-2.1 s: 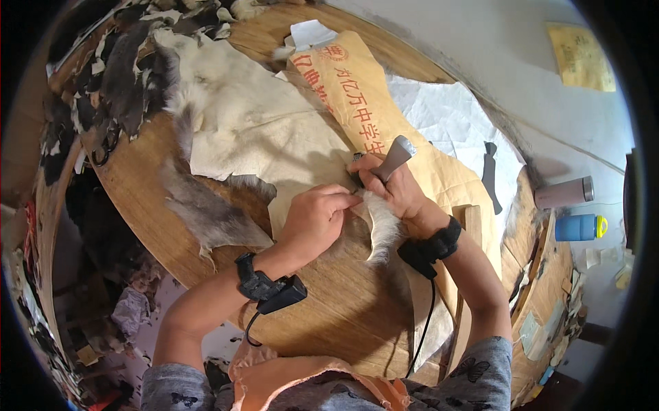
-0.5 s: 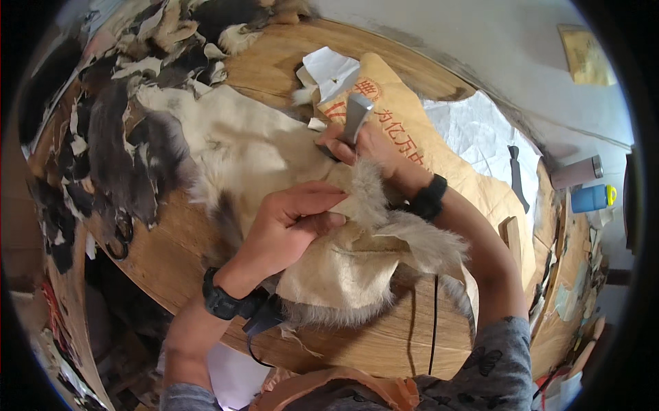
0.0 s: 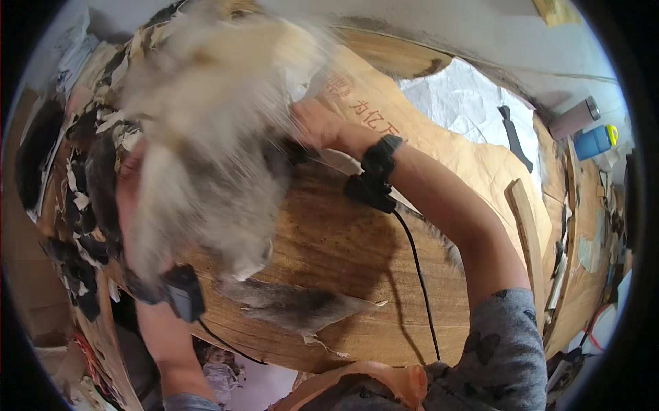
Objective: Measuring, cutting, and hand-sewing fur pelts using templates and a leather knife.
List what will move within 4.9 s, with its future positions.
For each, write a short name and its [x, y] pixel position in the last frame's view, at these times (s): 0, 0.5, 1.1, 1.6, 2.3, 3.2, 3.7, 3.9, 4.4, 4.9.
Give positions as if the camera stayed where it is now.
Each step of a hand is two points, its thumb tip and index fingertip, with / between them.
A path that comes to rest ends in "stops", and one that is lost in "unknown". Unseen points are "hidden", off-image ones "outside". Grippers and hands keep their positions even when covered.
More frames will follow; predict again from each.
large cream-backed grey fur pelt: [216, 134] [199, 152] [207, 174] [197, 202] [197, 209] [339, 277] [425, 285] [449, 338] [420, 318] [406, 319]
silver leather knife: [321, 101] [298, 85] [319, 83] [258, 125] [168, 110] [507, 274] [563, 295] [537, 308] [490, 308] [491, 307]
grey fur offcut: [297, 306] [297, 306] [297, 306] [302, 321] [167, 251] [155, 272] stops
left hand: [175, 156]/[183, 144] [113, 134]/[126, 116] [125, 188]/[116, 172] [293, 318]/[291, 317] [170, 258]/[166, 255] [235, 227]/[232, 208] [408, 357]/[398, 345] [382, 251]/[371, 239] [350, 215]/[323, 216] [309, 197]/[293, 197]
right hand: [281, 126]/[287, 121] [283, 119]/[295, 116] [298, 84]/[313, 107] [251, 139]/[276, 131] [171, 124]/[174, 106] [495, 293]/[494, 285] [555, 306]/[560, 303] [533, 313]/[541, 307] [484, 314]/[494, 298] [484, 312]/[493, 295]

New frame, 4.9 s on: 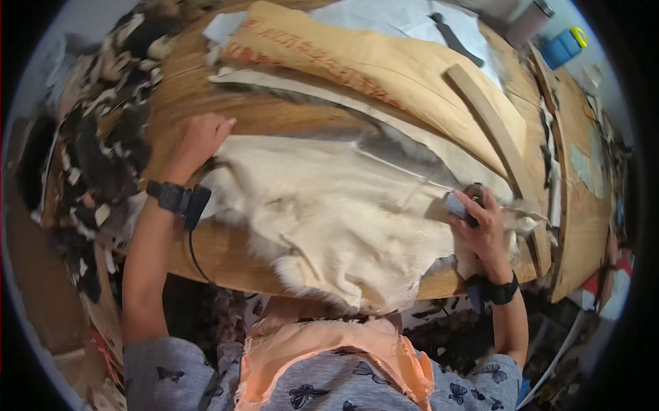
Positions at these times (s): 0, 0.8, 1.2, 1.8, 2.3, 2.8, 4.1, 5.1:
large cream-backed grey fur pelt: [340, 216] [347, 217] [382, 182] [361, 178] [360, 198] [379, 154] [394, 168] [386, 167]
silver leather knife: [462, 209] [485, 200] [478, 177] [447, 103] [416, 173] [366, 169] [362, 185] [388, 190]
left hand: [231, 121]/[223, 127] [253, 176]/[246, 138] [275, 238]/[264, 205] [345, 191]/[345, 137] [333, 187]/[323, 138] [318, 167]/[318, 163] [320, 180]/[318, 185] [320, 191]/[313, 198]
right hand: [456, 217]/[459, 192] [486, 208]/[493, 203] [502, 38]/[508, 30] [443, 124]/[449, 117] [428, 139]/[396, 121] [347, 164]/[340, 162] [343, 191]/[337, 188] [381, 170]/[357, 168]

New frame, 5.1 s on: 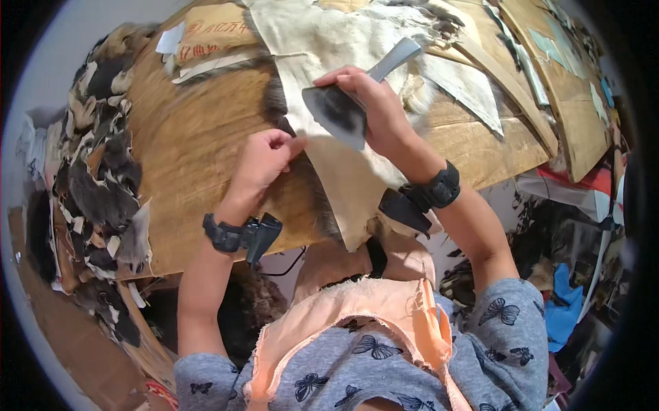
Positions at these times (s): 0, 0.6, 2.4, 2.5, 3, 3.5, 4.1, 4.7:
large cream-backed grey fur pelt: [345, 87] [335, 68] [340, 79] [340, 79] [339, 80] [336, 83] stops
silver leather knife: [352, 101] [337, 101] [320, 70] [332, 74] [346, 125] [342, 126] [341, 129] [346, 124]
left hand: [297, 137]/[293, 147] [298, 136]/[301, 144] [242, 253]/[241, 251] [238, 217]/[241, 215] [299, 147]/[301, 146] [300, 153]/[301, 154] [297, 154]/[297, 153] [280, 204]/[282, 205]
right hand: [338, 85]/[317, 93] [313, 102]/[306, 108] [303, 68]/[298, 78] [310, 70]/[302, 82] [325, 128]/[320, 139] [322, 129]/[315, 137] [320, 134]/[315, 141] [329, 121]/[320, 130]

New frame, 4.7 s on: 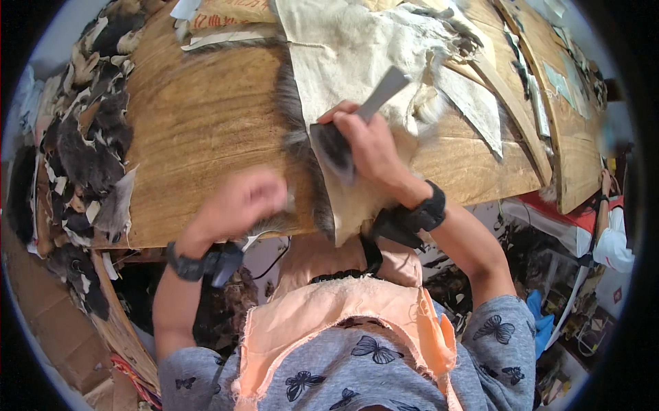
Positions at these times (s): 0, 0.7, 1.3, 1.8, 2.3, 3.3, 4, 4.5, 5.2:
large cream-backed grey fur pelt: [355, 82] [362, 89] [282, 131] [309, 148] [330, 136] [312, 139] [327, 124] [339, 124] [350, 131]
silver leather knife: [355, 121] [497, 48] [495, 53] [510, 68] stops
left hand: [276, 190]/[277, 191] [288, 219]/[282, 227] [324, 72]/[284, 41] [435, 135]/[433, 129] [190, 96]/[193, 90] [194, 85]/[190, 93] [214, 55]/[206, 61] [310, 44]/[313, 42] [332, 56]/[323, 56]
right hand: [342, 114]/[329, 122] [495, 58]/[497, 56] [500, 61]/[497, 55] [514, 46]/[509, 42] [440, 94]/[435, 86] [421, 114]/[435, 119] [426, 85]/[438, 94] [389, 47]/[382, 46] [426, 93]/[429, 104]

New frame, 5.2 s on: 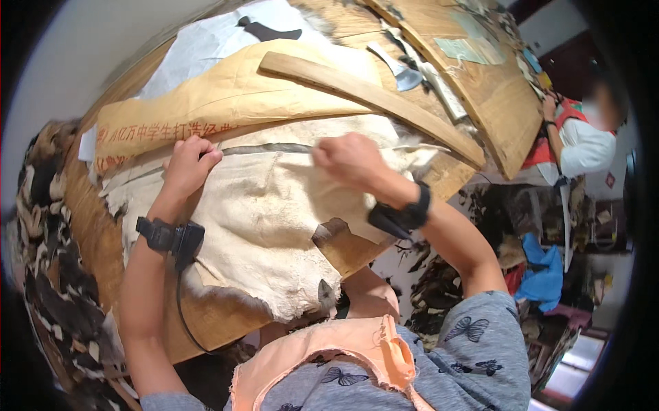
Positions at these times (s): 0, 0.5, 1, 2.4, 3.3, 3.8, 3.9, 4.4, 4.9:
large cream-backed grey fur pelt: [263, 216] [275, 222] [295, 218] [282, 204] [281, 199] [272, 214] [268, 216] [291, 266] [291, 266]
cream-backed fur panel with pointed corner: [304, 132] [304, 132] [304, 132] [304, 132] [304, 132] [334, 143] [337, 140] [344, 140] [344, 140]
left hand: [217, 157]/[211, 159] [210, 158]/[204, 159] [282, 153]/[258, 127] [376, 165]/[372, 133] [376, 169]/[372, 135] [352, 202]/[336, 166] [350, 201]/[332, 165] [317, 194]/[293, 165] [289, 189]/[255, 165]
right hand: [311, 152]/[321, 158] [401, 183]/[412, 192] [416, 174]/[424, 182] [412, 208]/[406, 199] [422, 173]/[418, 172] [394, 156]/[399, 163] [398, 147]/[402, 156] [400, 152]/[400, 145] [393, 166]/[392, 159]

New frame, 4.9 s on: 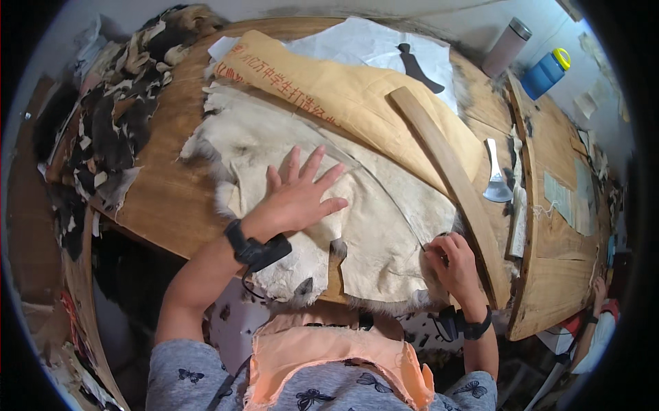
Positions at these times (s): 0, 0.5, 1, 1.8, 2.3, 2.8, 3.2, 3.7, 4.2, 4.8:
white and tan paper template: [350, 98] [362, 114] [371, 126] [348, 160] [348, 159] [355, 173] [355, 161] [326, 153] [310, 144] [296, 126]
long wooden ruler: [460, 185] [449, 183] [468, 182] [479, 194] stops
needle with white thread: [543, 211] [543, 211] [543, 211] [543, 211] hidden hidden hidden hidden hidden [468, 188]
left hand: [343, 204]/[334, 165] [364, 82]/[358, 77] [365, 79]/[346, 80] [257, 212]/[278, 206] [261, 220]/[278, 209] [262, 225]/[280, 222] [275, 223]/[286, 220] [289, 224]/[301, 221] [199, 145]/[201, 131] [240, 127]/[232, 104]
right hand: [433, 253]/[437, 246] [469, 247]/[483, 223] [475, 244]/[490, 224] [511, 223]/[511, 221] [526, 208]/[525, 206] [526, 207]/[525, 206] [522, 207]/[524, 205] [532, 209]/[530, 206] [529, 200]/[530, 199] [417, 187]/[420, 185]

